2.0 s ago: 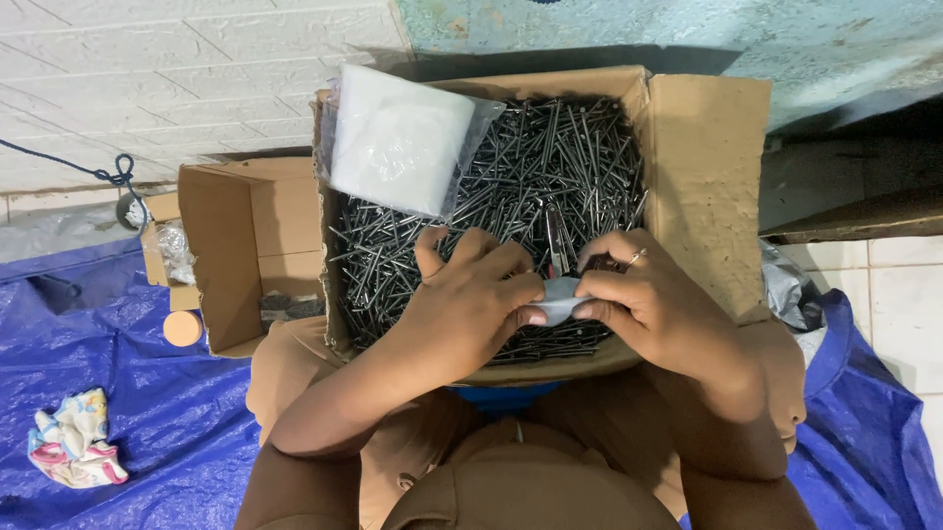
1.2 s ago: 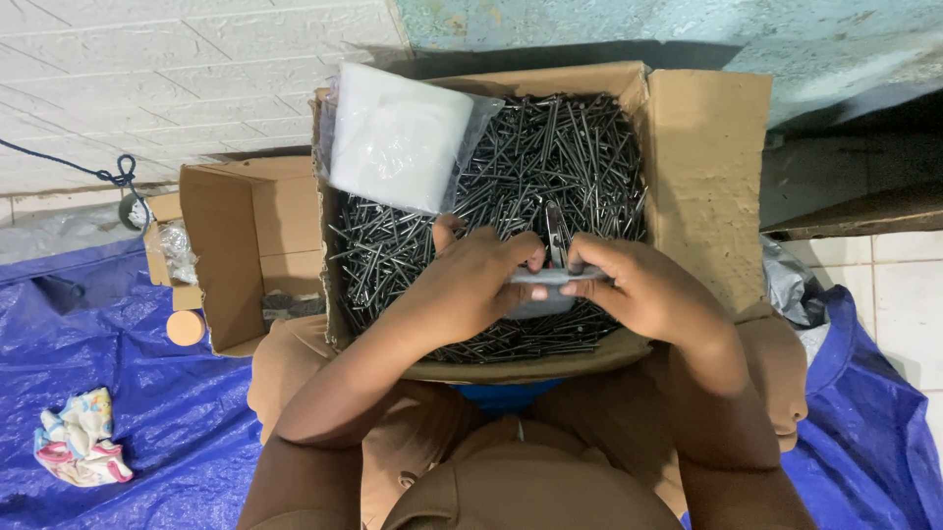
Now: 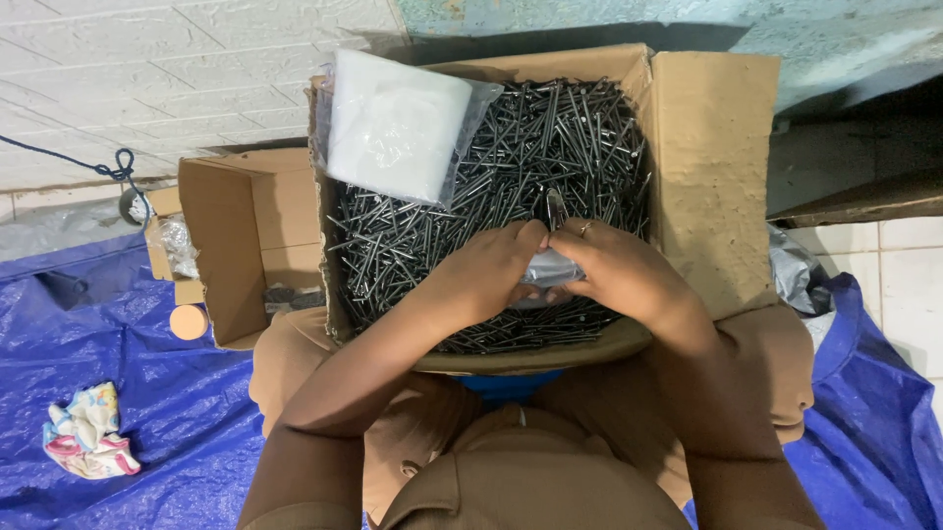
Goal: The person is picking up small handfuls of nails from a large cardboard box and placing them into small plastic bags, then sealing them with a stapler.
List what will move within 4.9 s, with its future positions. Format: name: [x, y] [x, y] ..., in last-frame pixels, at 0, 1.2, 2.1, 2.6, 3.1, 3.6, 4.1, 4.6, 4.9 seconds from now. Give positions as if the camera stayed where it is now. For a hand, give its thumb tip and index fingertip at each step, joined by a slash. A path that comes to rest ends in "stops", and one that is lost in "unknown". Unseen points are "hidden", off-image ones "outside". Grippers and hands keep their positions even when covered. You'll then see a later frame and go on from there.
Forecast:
left hand: [533, 292]/[541, 241] [534, 281]/[524, 273] [532, 264]/[529, 253] [540, 267]/[536, 252] [539, 285]/[532, 254] [532, 253]/[524, 256] [547, 267]/[529, 252] [504, 268]/[517, 262] [520, 267]/[527, 266]
right hand: [561, 290]/[548, 248] [570, 280]/[548, 270] [568, 280]/[547, 260] [584, 248]/[563, 240] [564, 265]/[553, 248] [566, 240]/[558, 232] [561, 276]/[563, 247] [582, 273]/[572, 269] [583, 258]/[557, 272]

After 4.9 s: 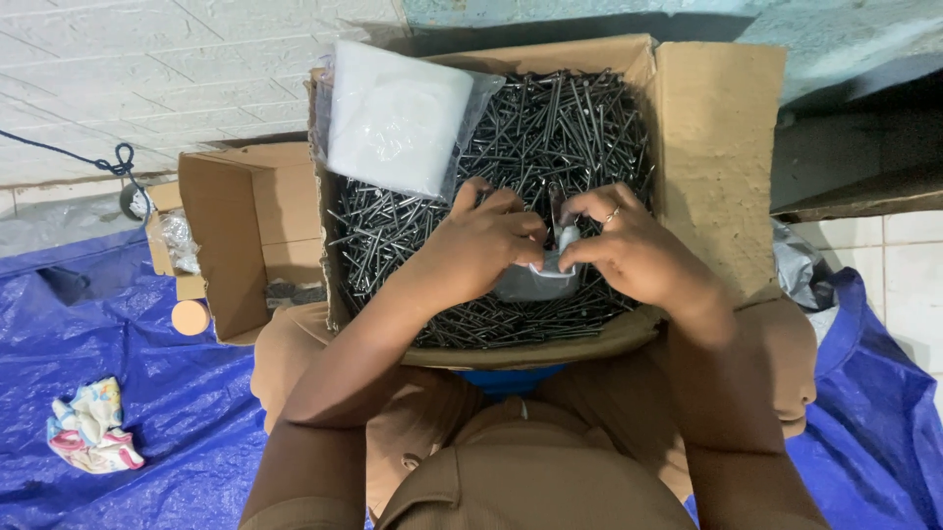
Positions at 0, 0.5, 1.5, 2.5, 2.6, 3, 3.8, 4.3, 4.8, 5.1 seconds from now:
light blue and red metal stapler: [557, 208] [557, 208] [557, 208] [557, 208] [557, 208] [557, 208] [557, 208] [557, 208] [560, 207] [609, 192]
left hand: [524, 261]/[532, 260] [524, 260]/[531, 252] [532, 270]/[528, 255] [543, 256]/[547, 254] [542, 256]/[548, 254] [542, 272]/[551, 215] [549, 274]/[546, 251] [547, 264]/[549, 253] [550, 269]/[550, 258] [544, 264]/[546, 255]
right hand: [588, 253]/[562, 266] [581, 260]/[571, 269] [553, 276]/[545, 266] [563, 262]/[555, 259] [559, 258]/[555, 256] [555, 262]/[549, 230] [556, 261]/[565, 243] [562, 232]/[582, 199] [546, 226]/[575, 219] [608, 200]/[612, 172]

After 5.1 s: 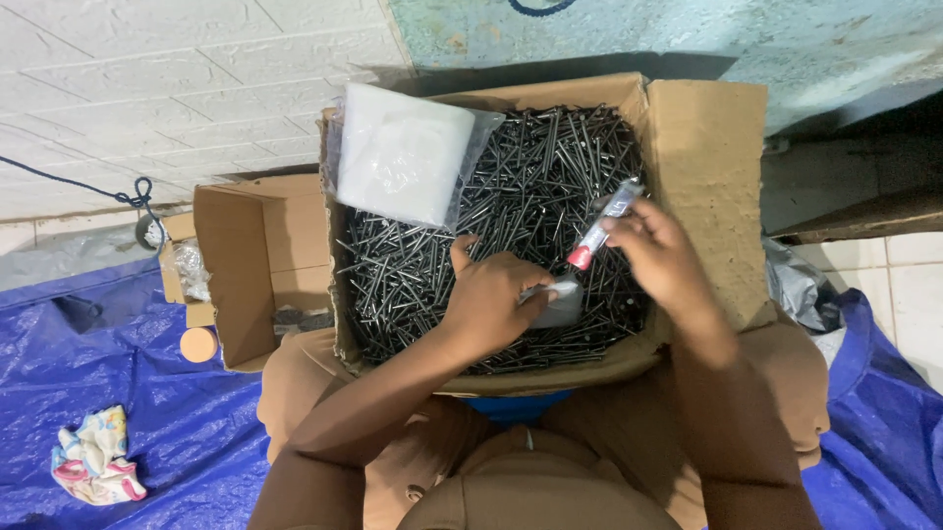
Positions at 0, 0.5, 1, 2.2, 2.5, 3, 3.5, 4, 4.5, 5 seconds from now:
light blue and red metal stapler: [606, 224] [612, 251] [595, 284] [581, 295] [580, 297] [585, 289] [583, 284] [588, 280] [589, 279] [626, 242]
left hand: [544, 292]/[546, 282] [546, 290]/[548, 281] [544, 289]/[537, 283] [540, 281]/[539, 280] [531, 266]/[533, 290] [538, 282]/[545, 293] [564, 286]/[548, 282] [564, 289]/[549, 274] [550, 280]/[537, 283] [556, 281]/[545, 278]
right hand: [606, 228]/[609, 200] [629, 250]/[599, 213] [583, 302]/[587, 251] [571, 311]/[580, 277] [571, 311]/[578, 280] [567, 302]/[575, 278] [568, 291]/[574, 274] [575, 287]/[581, 272] [571, 299]/[575, 270] [603, 248]/[619, 218]

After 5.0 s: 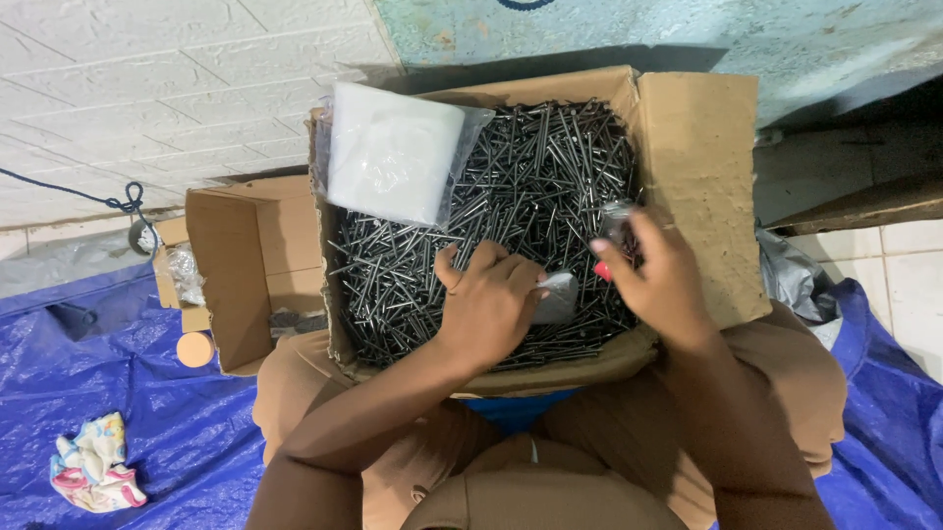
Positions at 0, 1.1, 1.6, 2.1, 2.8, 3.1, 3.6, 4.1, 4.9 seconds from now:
small clear plastic bag of nails: [553, 299] [542, 298] [536, 278] [546, 257] [538, 269] [546, 270] [546, 281] [558, 280] [546, 255]
light blue and red metal stapler: [613, 238] [559, 244] stops
left hand: [545, 280]/[535, 276] [538, 277]/[525, 261] [534, 273]/[521, 267] [540, 288]/[527, 245] [523, 260]/[525, 246] [538, 283]/[527, 249] [537, 277]/[527, 276] [532, 272]/[538, 280] [549, 289]/[545, 234]
right hand: [593, 246]/[608, 215] [550, 324]/[555, 278] [545, 281]/[547, 237] [572, 285]/[604, 202] [559, 302]/[580, 275] [561, 300]/[575, 230] [569, 280]/[572, 252] [545, 288]/[558, 247] [560, 290]/[570, 218]

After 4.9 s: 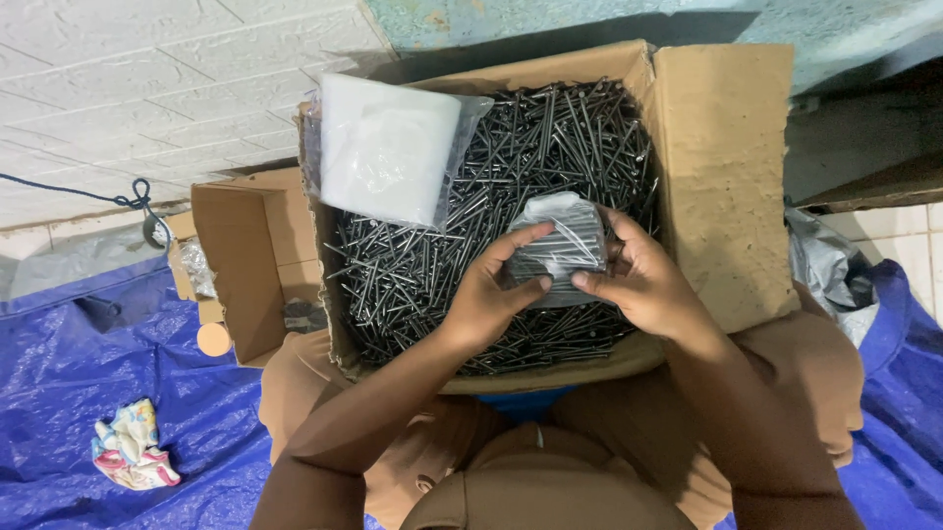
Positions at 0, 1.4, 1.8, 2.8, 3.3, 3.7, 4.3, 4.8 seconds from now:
small clear plastic bag of nails: [558, 249] [547, 262] [540, 247] [532, 233] [542, 219] [554, 175] [559, 148] [555, 149]
left hand: [562, 286]/[557, 227] [538, 306]/[540, 233] [517, 287]/[527, 211] [496, 282]/[526, 198] [509, 252]/[537, 188] [522, 194]/[551, 154] [515, 168]/[526, 148] [530, 135]/[540, 111]
right hand: [574, 285]/[585, 207] [546, 310]/[550, 217] [541, 294]/[546, 204] [516, 286]/[544, 184] [525, 259]/[559, 177] [552, 213]/[568, 143] [566, 169]/[580, 132] [567, 189]/[578, 163]

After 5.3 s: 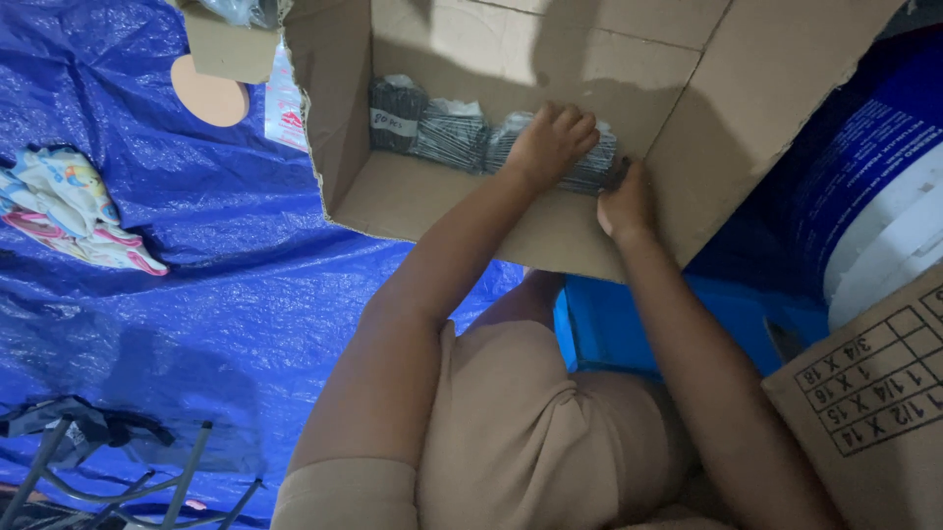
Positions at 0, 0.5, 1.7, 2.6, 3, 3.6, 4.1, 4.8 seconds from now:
left hand: [571, 145]/[587, 129] [562, 133]/[561, 123] [518, 176]/[533, 137] [519, 295]/[527, 231] [522, 297]/[531, 251] [527, 270]/[539, 235] [487, 184]/[503, 165] [490, 191]/[496, 197]
right hand: [607, 195]/[623, 167] [599, 195]/[590, 140] [541, 205]/[553, 142] [529, 320]/[526, 241] [535, 327]/[530, 259] [545, 299]/[534, 234] [534, 188]/[525, 170] [528, 192]/[524, 203]

